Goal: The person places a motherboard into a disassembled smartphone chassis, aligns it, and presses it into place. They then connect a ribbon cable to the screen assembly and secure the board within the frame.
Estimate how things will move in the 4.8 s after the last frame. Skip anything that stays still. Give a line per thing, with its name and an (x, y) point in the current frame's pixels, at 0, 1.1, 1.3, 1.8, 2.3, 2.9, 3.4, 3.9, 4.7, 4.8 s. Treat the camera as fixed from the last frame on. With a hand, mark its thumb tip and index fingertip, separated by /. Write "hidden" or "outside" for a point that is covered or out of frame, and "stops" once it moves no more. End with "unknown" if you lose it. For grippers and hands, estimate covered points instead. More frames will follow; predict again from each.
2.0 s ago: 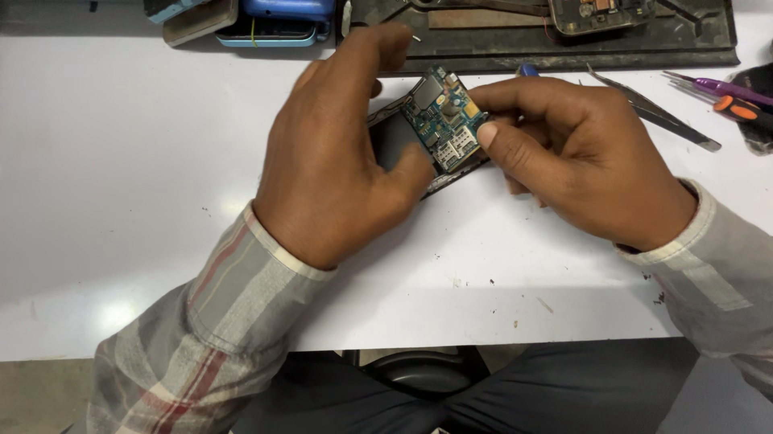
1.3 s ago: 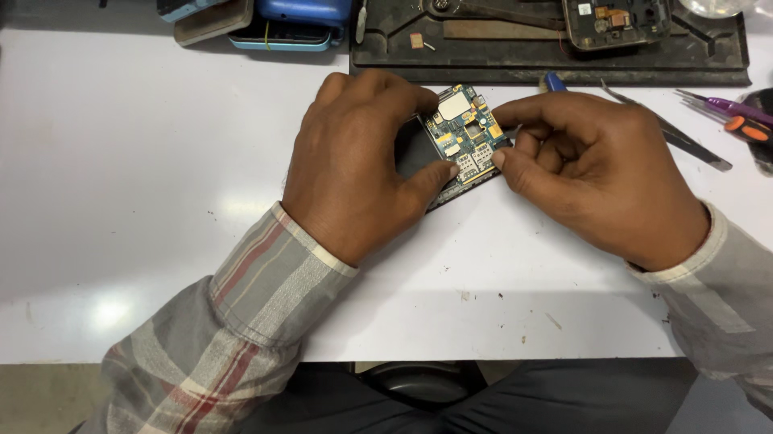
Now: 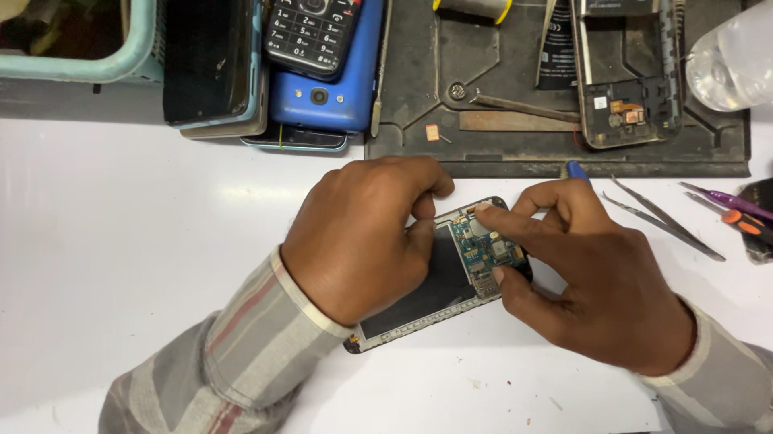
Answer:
blue-green phone motherboard: (487, 251) (498, 259) (514, 254) (515, 254) (512, 259) (513, 258) (513, 258) (506, 263) (498, 260) (500, 261)
smartphone chassis with screen assembly: (429, 275) (434, 278) (448, 274) (449, 273) (443, 281) (439, 283) stops
left hand: (420, 216)/(439, 196) (433, 231)/(433, 226) (438, 231)/(441, 226) (448, 233)/(452, 225) (448, 230)/(457, 227) (443, 237)/(469, 226) (443, 243)/(449, 231) (438, 230)/(443, 217) (450, 250)/(441, 222) (446, 244)/(442, 221)
right hand: (504, 277)/(483, 215) (504, 316)/(490, 220) (515, 314)/(510, 214) (522, 313)/(510, 213) (518, 317)/(510, 217) (517, 318)/(509, 218) (517, 319)/(508, 221) (514, 323)/(497, 225) (498, 319)/(488, 221) (503, 321)/(490, 223)

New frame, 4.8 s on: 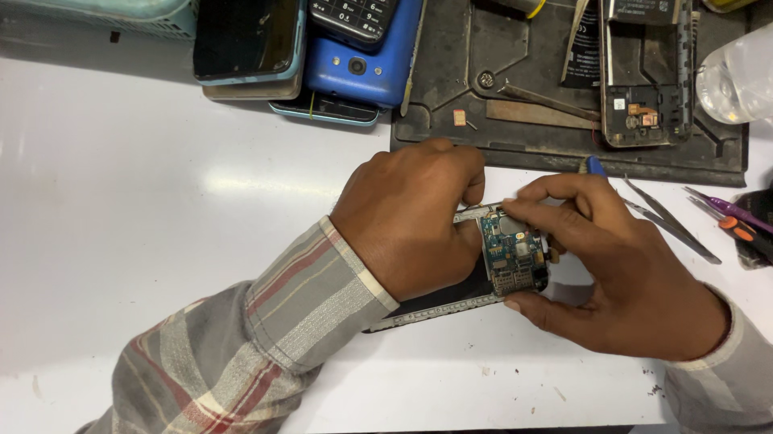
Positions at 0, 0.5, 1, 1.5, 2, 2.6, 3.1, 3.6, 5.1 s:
blue-green phone motherboard: (513, 250) (530, 248) (526, 249) (518, 251) (517, 263) (526, 266) (547, 262) (548, 256) (512, 266)
smartphone chassis with screen assembly: (451, 268) (464, 261) (462, 265) (458, 262) (451, 272) (453, 275) (474, 268) (478, 265) (439, 274)
left hand: (464, 228)/(462, 205) (485, 221)/(467, 201) (483, 206)/(464, 206) (484, 205)/(466, 200) (483, 215)/(463, 204) (500, 217)/(487, 191) (515, 203)/(508, 174) (545, 190)/(520, 160) (482, 267)/(472, 209)
right hand: (512, 309)/(507, 211) (524, 307)/(531, 207) (523, 312)/(515, 212) (522, 308)/(517, 206) (519, 320)/(517, 220) (526, 323)/(533, 229) (545, 314)/(562, 222) (556, 312)/(557, 215) (545, 314)/(507, 302)

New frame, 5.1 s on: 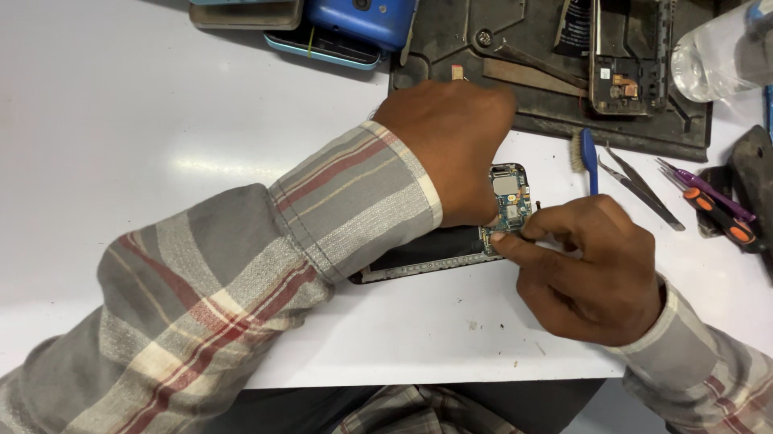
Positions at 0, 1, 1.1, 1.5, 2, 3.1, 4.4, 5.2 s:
blue-green phone motherboard: (505, 211) (502, 216) (499, 217) (495, 211) (496, 206) (497, 194) (497, 208) (496, 198)
left hand: (476, 212)/(468, 154) (472, 222)/(469, 157) (471, 224)/(465, 156) (471, 224)/(468, 144) (498, 177)/(466, 151) (494, 167)/(473, 131) (492, 244)/(492, 141) (488, 230)/(470, 129)
right hand: (533, 259)/(500, 244) (547, 284)/(517, 249) (552, 285)/(520, 250) (534, 275)/(508, 244) (526, 274)/(506, 240) (539, 251)/(517, 209) (540, 270)/(520, 244) (520, 225)/(531, 154)

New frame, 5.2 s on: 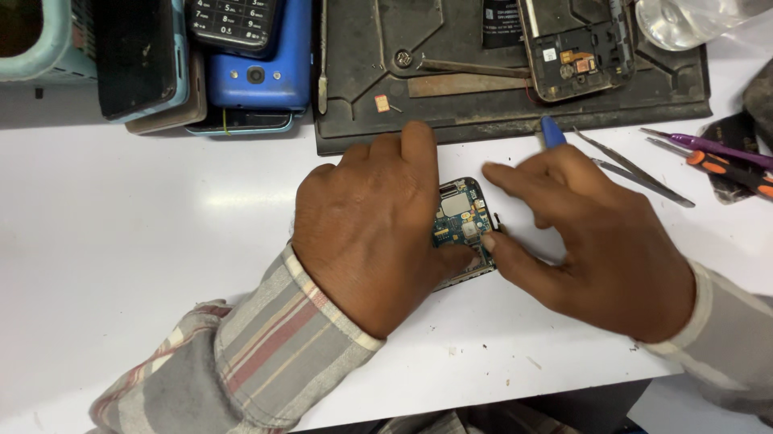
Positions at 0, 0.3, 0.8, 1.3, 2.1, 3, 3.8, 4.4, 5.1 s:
blue-green phone motherboard: (460, 228) (458, 234) (458, 243) (460, 241) (482, 250) (502, 180) (466, 191) (455, 196) (447, 200)
smartphone chassis with screen assembly: (402, 246) (394, 253) (393, 256) (390, 255) (405, 241) (457, 74) (451, 74) (437, 85) (434, 85)
left hand: (462, 260)/(413, 168) (470, 258)/(418, 180) (461, 286)/(419, 190) (449, 288)/(430, 194) (455, 287)/(492, 189) (484, 162)/(482, 141) (452, 178)/(453, 114) (451, 189)/(444, 130) (455, 196)/(446, 131)
right hand: (495, 249)/(489, 175) (477, 242)/(467, 181) (470, 255)/(453, 185) (468, 255)/(454, 183) (481, 255)/(468, 208) (555, 176)/(536, 141) (549, 162)/(530, 158) (529, 172)/(516, 169) (523, 179)/(507, 176)

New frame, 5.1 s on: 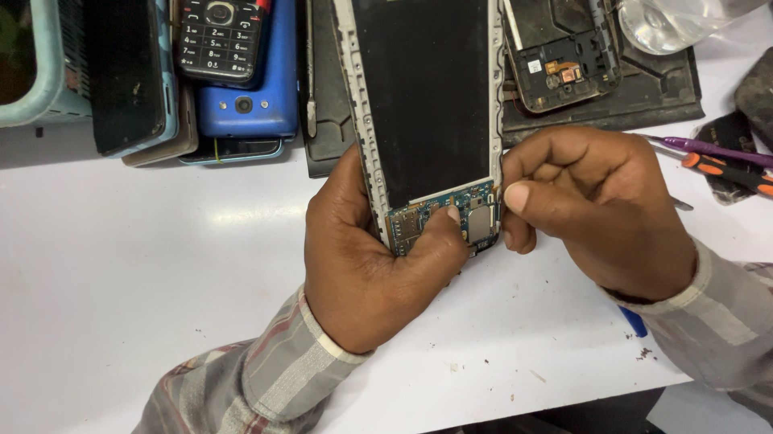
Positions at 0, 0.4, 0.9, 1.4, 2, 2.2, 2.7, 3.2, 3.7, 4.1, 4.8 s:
blue-green phone motherboard: (444, 221) (436, 220) (433, 224) (426, 226) (422, 229) (421, 226) (424, 225) (422, 220) (422, 221) (417, 220) (415, 217)
smartphone chassis with screen assembly: (426, 104) (414, 104) (406, 106) (400, 110) (396, 111) (396, 110) (396, 111) (384, 112) (382, 115) (374, 117) (368, 118)
left hand: (451, 218)/(439, 152) (430, 210)/(421, 149) (425, 218)/(417, 150) (423, 220)/(409, 153) (418, 223)/(404, 149) (416, 219)/(405, 144) (416, 218)/(406, 154) (413, 212)/(393, 147) (418, 211)/(395, 151) (412, 211)/(391, 157) (409, 212)/(384, 157)
right hand: (522, 195)/(506, 193) (502, 221)/(497, 193) (504, 223)/(496, 197) (496, 223)/(493, 202) (493, 224)/(497, 207) (498, 224)/(494, 204) (505, 215)/(496, 199) (499, 207)/(481, 190) (495, 206)/(479, 190) (488, 206)/(472, 188) (484, 202)/(466, 187)

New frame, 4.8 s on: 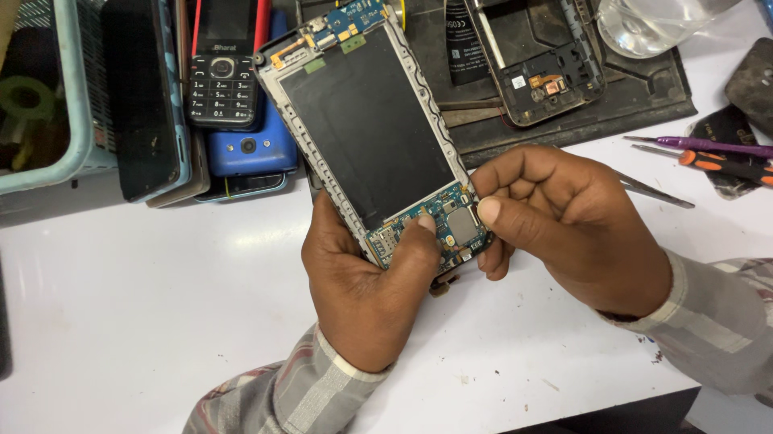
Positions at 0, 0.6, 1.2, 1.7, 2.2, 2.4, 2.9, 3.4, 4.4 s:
blue-green phone motherboard: (426, 231) (426, 230) (423, 233) (424, 232) (426, 237) (429, 234) (429, 235) (441, 230) (449, 258)
smartphone chassis with screen assembly: (373, 140) (371, 138) (371, 137) (374, 137) (380, 139) (382, 139) (378, 137) (397, 135) (413, 208)
left hand: (419, 227)/(391, 176) (421, 224)/(389, 172) (420, 226)/(391, 182) (418, 228)/(395, 181) (422, 232)/(396, 186) (424, 230)/(397, 182) (426, 229)/(399, 180) (433, 218)/(415, 167) (306, 151)/(310, 192)
right hand: (494, 211)/(475, 198) (492, 212)/(471, 202) (488, 213)/(474, 209) (496, 209)/(479, 208) (494, 211)/(487, 213) (492, 216)/(482, 208) (492, 222)/(484, 210) (501, 211)/(490, 200) (488, 235)/(480, 222)

